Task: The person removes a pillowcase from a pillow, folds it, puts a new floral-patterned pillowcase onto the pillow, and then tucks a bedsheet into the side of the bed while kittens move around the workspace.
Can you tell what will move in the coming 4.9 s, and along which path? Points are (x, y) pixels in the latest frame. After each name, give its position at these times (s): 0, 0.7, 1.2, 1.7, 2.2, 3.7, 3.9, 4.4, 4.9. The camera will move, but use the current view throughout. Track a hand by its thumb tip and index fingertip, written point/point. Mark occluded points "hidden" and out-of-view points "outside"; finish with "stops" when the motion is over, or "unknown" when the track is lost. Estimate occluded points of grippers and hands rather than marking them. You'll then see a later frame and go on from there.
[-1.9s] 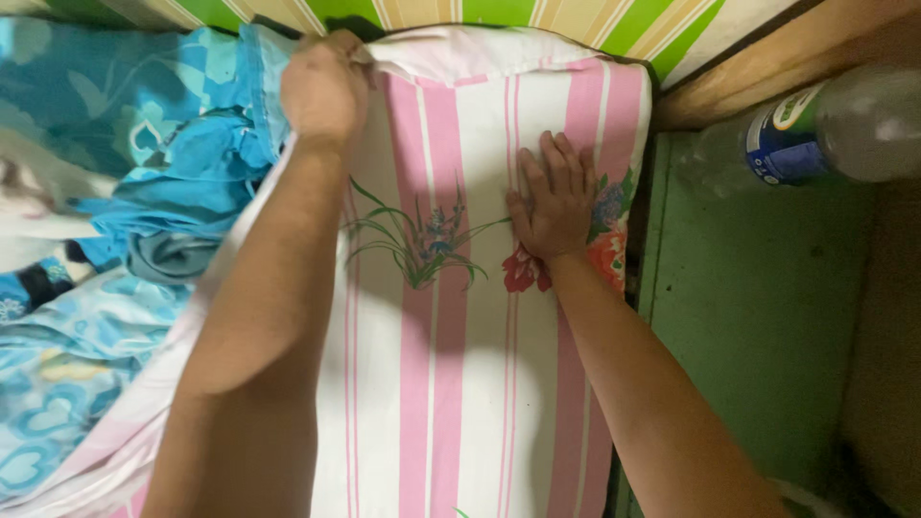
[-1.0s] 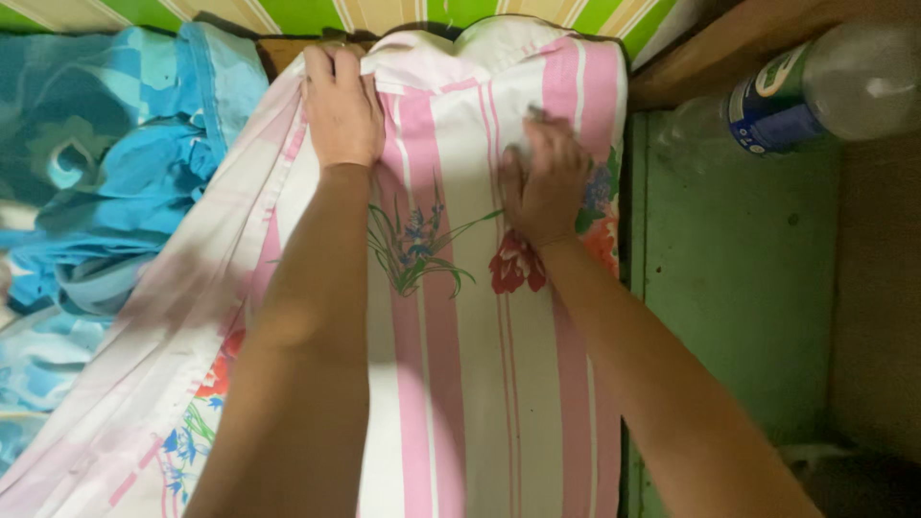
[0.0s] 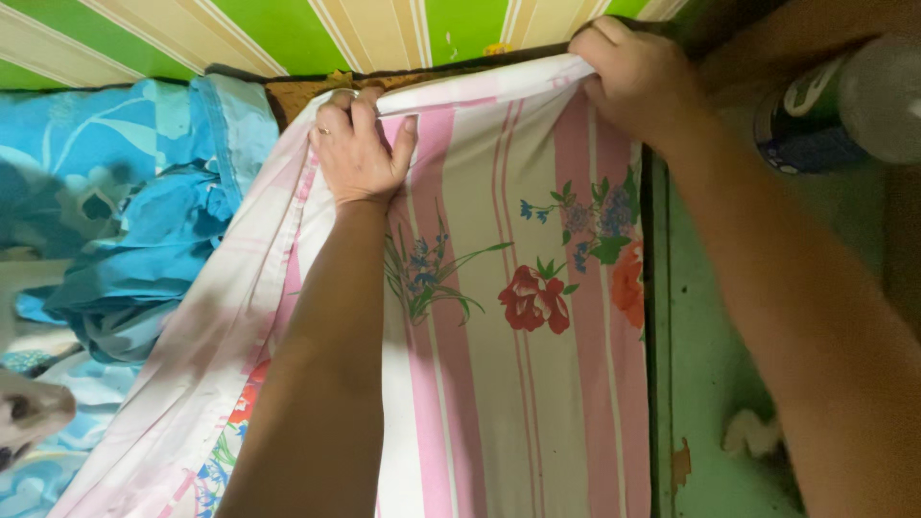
pink and white striped floral bedsheet: (424, 302) (428, 299) (428, 297) (426, 296) (413, 306) (429, 309) (431, 311) (436, 307) (464, 311)
left hand: (413, 122)/(374, 89) (410, 122)/(376, 89) (401, 116)/(359, 81) (402, 112)/(369, 73) (403, 128)/(379, 82) (485, 130)/(461, 76) (500, 121)/(460, 75) (516, 107)/(459, 90) (535, 89)/(462, 74)
right hand: (582, 73)/(583, 56) (617, 76)/(606, 41) (621, 68)/(632, 73) (603, 82)/(609, 73) (540, 115)/(540, 69) (534, 86)/(551, 83) (545, 85)/(561, 81) (556, 87)/(572, 98) (543, 106)/(566, 97)

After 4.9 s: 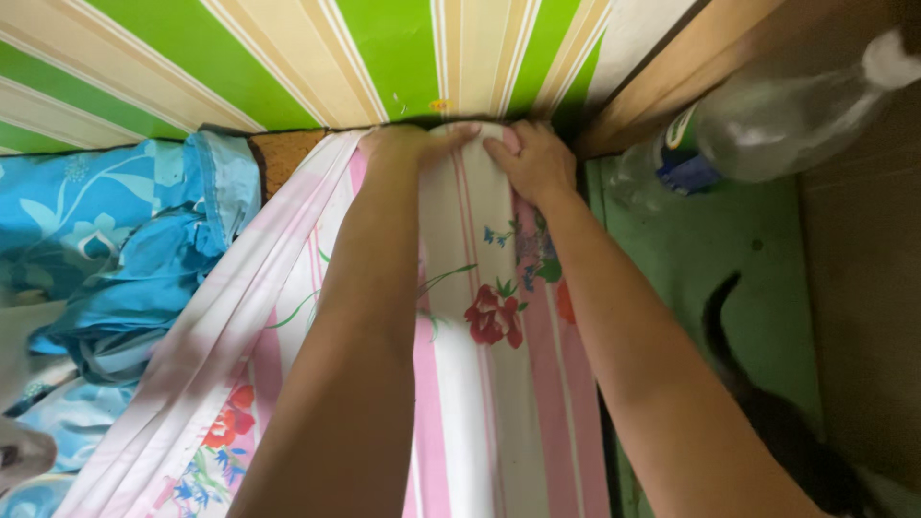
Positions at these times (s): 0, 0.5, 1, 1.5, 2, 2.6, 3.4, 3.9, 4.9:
pink and white striped floral bedsheet: (429, 328) (418, 317) (404, 324) (406, 330) (397, 365) (402, 355) (419, 353) (417, 353) (416, 346)
left hand: (477, 131)/(420, 121) (474, 137)/(421, 137) (471, 150)/(419, 147) (462, 180)/(403, 167) (453, 235)/(378, 187) (451, 231)/(376, 190) (405, 117)/(416, 119) (382, 89)/(377, 89) (454, 77)/(454, 95)
right hand: (487, 144)/(510, 137) (487, 145)/(512, 138) (509, 169)/(497, 157) (517, 144)/(515, 126) (480, 107)/(482, 116) (478, 76)/(487, 80) (532, 123)/(530, 141) (545, 141)/(521, 142) (553, 187)/(538, 194)

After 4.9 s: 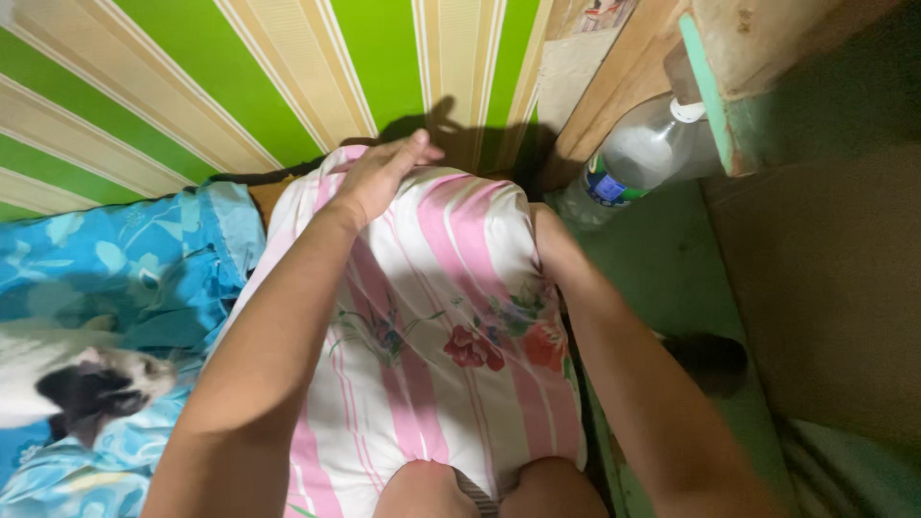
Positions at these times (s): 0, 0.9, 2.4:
pink and white striped floral bedsheet: (410, 342) (420, 332) (352, 371)
left hand: (424, 137)/(429, 148) (455, 192)/(419, 159) (449, 366)/(423, 327)
right hand: (514, 213)/(505, 220) (503, 234)/(531, 206) (465, 338)/(488, 291)

